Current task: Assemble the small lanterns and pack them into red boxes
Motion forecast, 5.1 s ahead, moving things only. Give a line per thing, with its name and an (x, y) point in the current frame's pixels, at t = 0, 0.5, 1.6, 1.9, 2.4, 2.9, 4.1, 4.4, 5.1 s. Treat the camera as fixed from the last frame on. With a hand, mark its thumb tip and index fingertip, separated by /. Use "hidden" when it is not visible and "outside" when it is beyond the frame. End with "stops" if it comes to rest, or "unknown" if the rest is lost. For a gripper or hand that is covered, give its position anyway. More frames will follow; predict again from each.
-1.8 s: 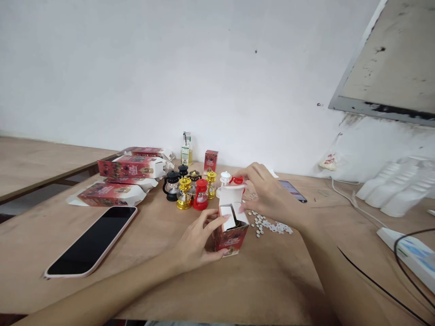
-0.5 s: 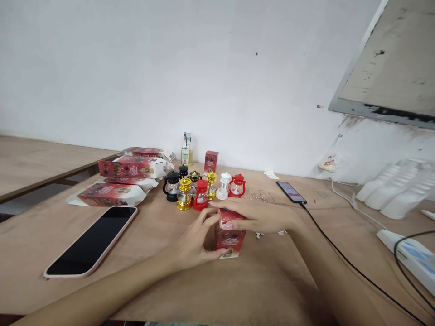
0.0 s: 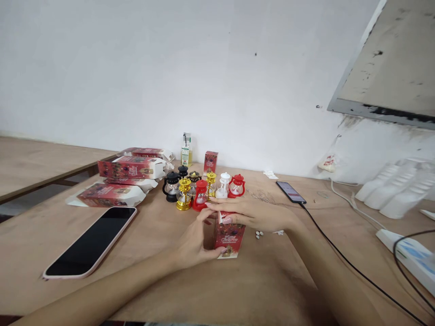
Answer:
red lantern box: (226, 235) (223, 236) (222, 238) (234, 229) (232, 154) (222, 163) stops
small red lantern: (200, 196) (200, 196) (200, 196) (200, 196) (200, 196) (200, 196) (210, 206) (209, 206) (207, 219)
left hand: (223, 247)/(215, 210) (223, 248)/(215, 208) (222, 265)/(226, 231) (224, 269)/(228, 231) (226, 272)/(230, 231) (228, 270)/(231, 231) (215, 219)/(204, 225) (209, 209)/(203, 225) (208, 208)/(210, 223)
right hand: (224, 222)/(205, 207) (220, 231)/(207, 203) (216, 249)/(206, 202) (240, 239)/(224, 193) (233, 156)/(234, 146) (222, 165)/(221, 157) (203, 202)/(208, 196) (211, 213)/(213, 214) (249, 240)/(246, 219)

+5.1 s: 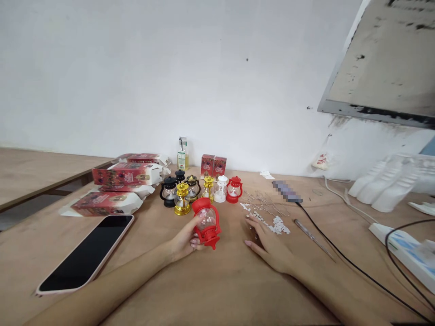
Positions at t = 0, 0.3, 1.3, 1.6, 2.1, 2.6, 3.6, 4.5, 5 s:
left hand: (207, 212)/(209, 226) (207, 213)/(209, 226) (216, 227)/(214, 226) (217, 228)/(212, 218) (220, 238)/(211, 228) (220, 242)/(214, 228) (221, 243)/(214, 231) (220, 239)/(212, 225) (216, 236)/(213, 221)
right hand: (249, 241)/(244, 221) (237, 243)/(230, 221) (236, 224)/(235, 220) (237, 222)/(233, 223) (235, 225)/(235, 225) (235, 223)/(235, 226) (236, 221)/(232, 224) (236, 223)/(231, 227) (232, 227)/(231, 231)

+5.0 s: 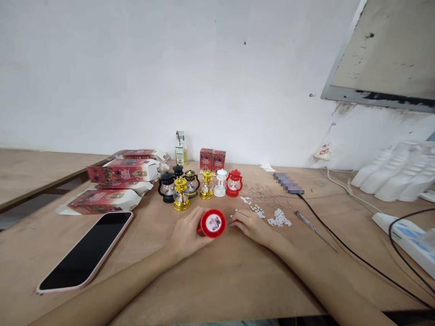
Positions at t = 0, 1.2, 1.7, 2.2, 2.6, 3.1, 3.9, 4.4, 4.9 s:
small red lantern: (212, 224) (218, 229) (219, 229) (216, 225) (215, 224) (218, 228) (219, 229) (216, 225) (216, 224)
silver button battery: (232, 216) (226, 228) (240, 263) (240, 263) (244, 264) (226, 228) (222, 231) hidden hidden
right hand: (232, 222)/(232, 226) (236, 235)/(229, 239) (242, 222)/(242, 223) (250, 268)/(247, 247) (242, 271)/(243, 260) (231, 230)/(233, 233) (233, 233)/(228, 235) (237, 219)/(233, 212) (235, 216)/(236, 219)

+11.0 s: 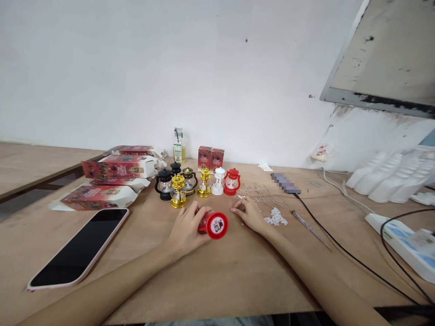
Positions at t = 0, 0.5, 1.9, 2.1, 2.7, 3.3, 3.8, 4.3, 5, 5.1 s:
silver button battery: (232, 210) (235, 208) (217, 228) hidden hidden hidden hidden hidden hidden hidden
right hand: (232, 209)/(234, 210) (237, 206)/(238, 208) (218, 229)/(221, 213) (218, 229)/(218, 217) (218, 229)/(217, 218) (219, 227)/(217, 217) (218, 227)/(218, 217) (217, 229)/(218, 218) (236, 204)/(232, 205) (242, 204)/(242, 203)

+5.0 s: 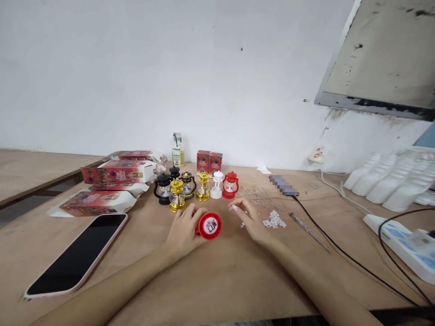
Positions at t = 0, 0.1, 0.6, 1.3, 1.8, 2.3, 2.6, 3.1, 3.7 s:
small white battery cover: hidden hidden (252, 216) (231, 218) (219, 231) (220, 234) stops
right hand: (234, 207)/(231, 209) (241, 208)/(241, 207) (252, 220)/(251, 214) (230, 218)/(237, 213) (226, 229)/(225, 238) (231, 232)/(225, 245) (232, 231)/(229, 246) (219, 236)/(224, 236) (224, 231)/(221, 235)

